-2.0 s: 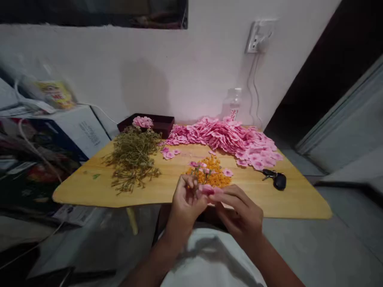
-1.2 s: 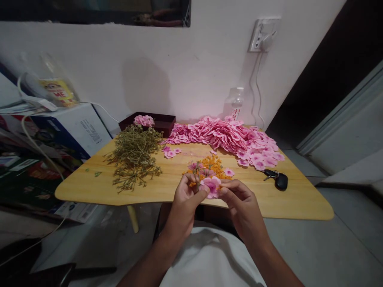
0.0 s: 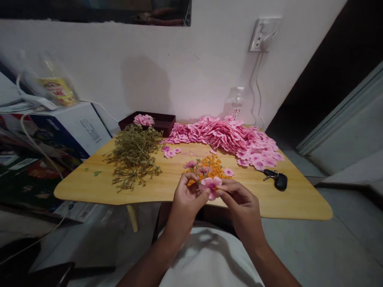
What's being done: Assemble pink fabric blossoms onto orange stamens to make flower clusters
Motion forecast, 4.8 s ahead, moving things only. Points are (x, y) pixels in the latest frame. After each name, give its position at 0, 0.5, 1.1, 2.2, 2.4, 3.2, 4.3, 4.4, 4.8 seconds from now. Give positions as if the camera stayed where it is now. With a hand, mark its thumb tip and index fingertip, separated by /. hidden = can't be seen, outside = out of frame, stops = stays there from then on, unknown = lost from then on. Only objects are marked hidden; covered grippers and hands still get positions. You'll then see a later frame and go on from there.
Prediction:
green sprig with pink blossoms: (205, 183) (207, 183) (209, 182) (214, 179) (213, 179) (215, 180) (215, 178) (217, 181) (214, 188)
left hand: (213, 189)/(197, 183) (218, 193)/(202, 186) (216, 191)/(201, 183) (203, 181)/(205, 180) (205, 181)/(206, 181) (208, 184)/(210, 186) (203, 184)/(209, 187) (208, 188)/(216, 187) (206, 189)/(209, 190)
right hand: (218, 192)/(219, 190) (216, 197)/(223, 187) (217, 194)/(222, 184) (221, 182)/(230, 183) (219, 183)/(229, 185) (219, 182)/(232, 187) (218, 199)/(207, 199) (218, 204)/(207, 203) (217, 207)/(209, 212)

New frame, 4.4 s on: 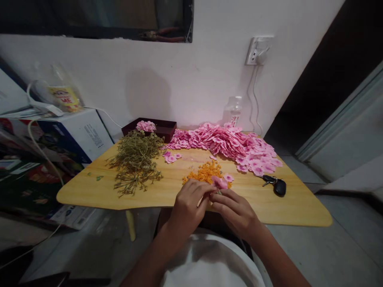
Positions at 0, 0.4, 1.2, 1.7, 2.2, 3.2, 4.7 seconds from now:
green sprig with pink blossoms: (217, 187) (214, 193) (204, 179) (205, 179) (196, 176) (184, 134) (182, 138)
left hand: (209, 193)/(216, 192) (206, 195)/(209, 196) (204, 198)/(213, 201) (204, 191)/(207, 187) (196, 186)/(197, 189) (189, 133)/(184, 126) (186, 139)/(182, 132)
right hand: (218, 210)/(207, 208) (217, 213)/(209, 218) (211, 192)/(207, 189) (218, 188)/(212, 187) (232, 179)/(223, 175) (203, 139)/(199, 137) (189, 141)/(193, 140)

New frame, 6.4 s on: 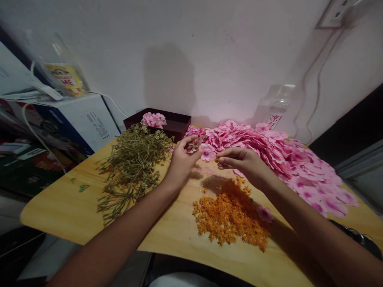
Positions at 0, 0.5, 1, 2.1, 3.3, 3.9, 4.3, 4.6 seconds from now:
green sprig with pink blossoms: (199, 149) (205, 152) (205, 153) (209, 154) (212, 155) (216, 155) stops
left hand: (204, 151)/(198, 137) (210, 154)/(203, 140) (213, 155)/(205, 141) (214, 159)/(210, 145) (215, 159)/(213, 160) (215, 157)/(213, 149) (215, 160)/(214, 156) (214, 160)/(213, 157)
right hand: (219, 161)/(218, 158) (214, 158)/(214, 158) (213, 160)/(216, 159) (215, 162)/(218, 159) (219, 158)/(226, 151) (227, 152)/(236, 148) (223, 153)/(233, 150) (222, 156)/(232, 152)

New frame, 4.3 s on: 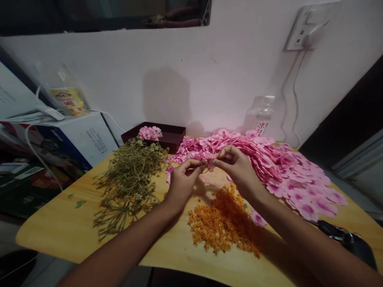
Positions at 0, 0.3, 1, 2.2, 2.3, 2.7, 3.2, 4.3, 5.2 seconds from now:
green sprig with pink blossoms: (206, 163) (206, 164) (205, 165) (211, 164) (212, 164) (211, 161) (219, 167) (224, 181) (194, 156)
left hand: (206, 168)/(205, 165) (205, 168)/(204, 166) (202, 170)/(203, 172) (201, 175)/(207, 175) (200, 176)/(206, 179) (199, 171)/(201, 167) (207, 183)/(221, 178) (217, 192)/(226, 189) (194, 158)/(193, 155)
right hand: (212, 162)/(221, 158) (211, 164)/(220, 160) (211, 166)/(223, 168) (223, 154)/(236, 154) (223, 153)/(236, 154) (220, 159)/(233, 156) (220, 164)/(232, 159) (223, 163)/(228, 159) (235, 159)/(243, 159)

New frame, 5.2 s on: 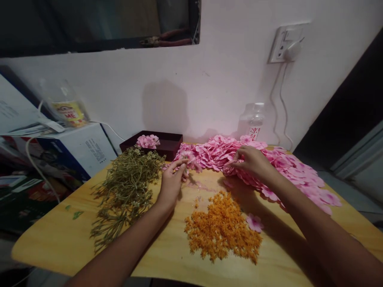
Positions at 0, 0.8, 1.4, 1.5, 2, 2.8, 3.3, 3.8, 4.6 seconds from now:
green sprig with pink blossoms: (189, 163) (195, 167) (186, 168) (183, 155) (174, 145) (193, 170) (199, 173) (199, 174) (193, 169)
small pink fabric blossom: (170, 185) (170, 185) (170, 185) (170, 185) (172, 184) (206, 177) (202, 175) (201, 177) (197, 169)
left hand: (189, 165)/(188, 162) (194, 165)/(199, 167) (190, 160)/(192, 166) (184, 157)/(185, 161) (179, 148)/(179, 152) (195, 171)/(194, 177) (200, 174)/(198, 180) (199, 175)/(198, 179) (195, 171)/(193, 174)
right hand: (230, 164)/(237, 164) (213, 169)/(206, 171) (198, 166)/(189, 167) (196, 162)/(189, 162) (178, 184)/(180, 184) (208, 176)/(209, 169) (206, 173)/(207, 174) (204, 176)/(205, 176) (212, 192)/(210, 194)

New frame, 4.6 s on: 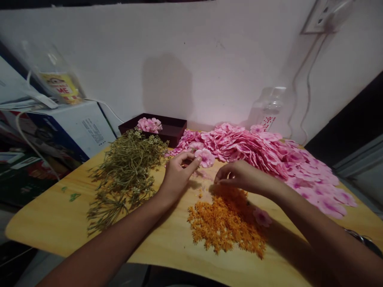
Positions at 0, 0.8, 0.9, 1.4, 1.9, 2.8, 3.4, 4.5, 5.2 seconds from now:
green sprig with pink blossoms: (200, 157) (205, 161) (205, 161) (209, 160) (210, 161) (211, 167) (208, 166) (208, 163) (207, 152)
small pink fabric blossom: (205, 158) (209, 162) (209, 163) (211, 162) (215, 161) hidden hidden hidden hidden
left hand: (202, 160)/(199, 163) (206, 164)/(205, 169) (207, 166)/(205, 169) (210, 166)/(209, 170) (204, 160)/(207, 168) (206, 164)/(209, 162) (204, 165)/(205, 165) (202, 160)/(204, 156) (205, 160)/(205, 155)
right hand: (219, 183)/(216, 186) (214, 167)/(217, 167) (214, 169)/(217, 168) (213, 170)/(219, 166) (219, 162)/(223, 156) (217, 159)/(226, 155) (215, 160)/(226, 156) (224, 151)/(223, 153) (211, 163)/(207, 159)

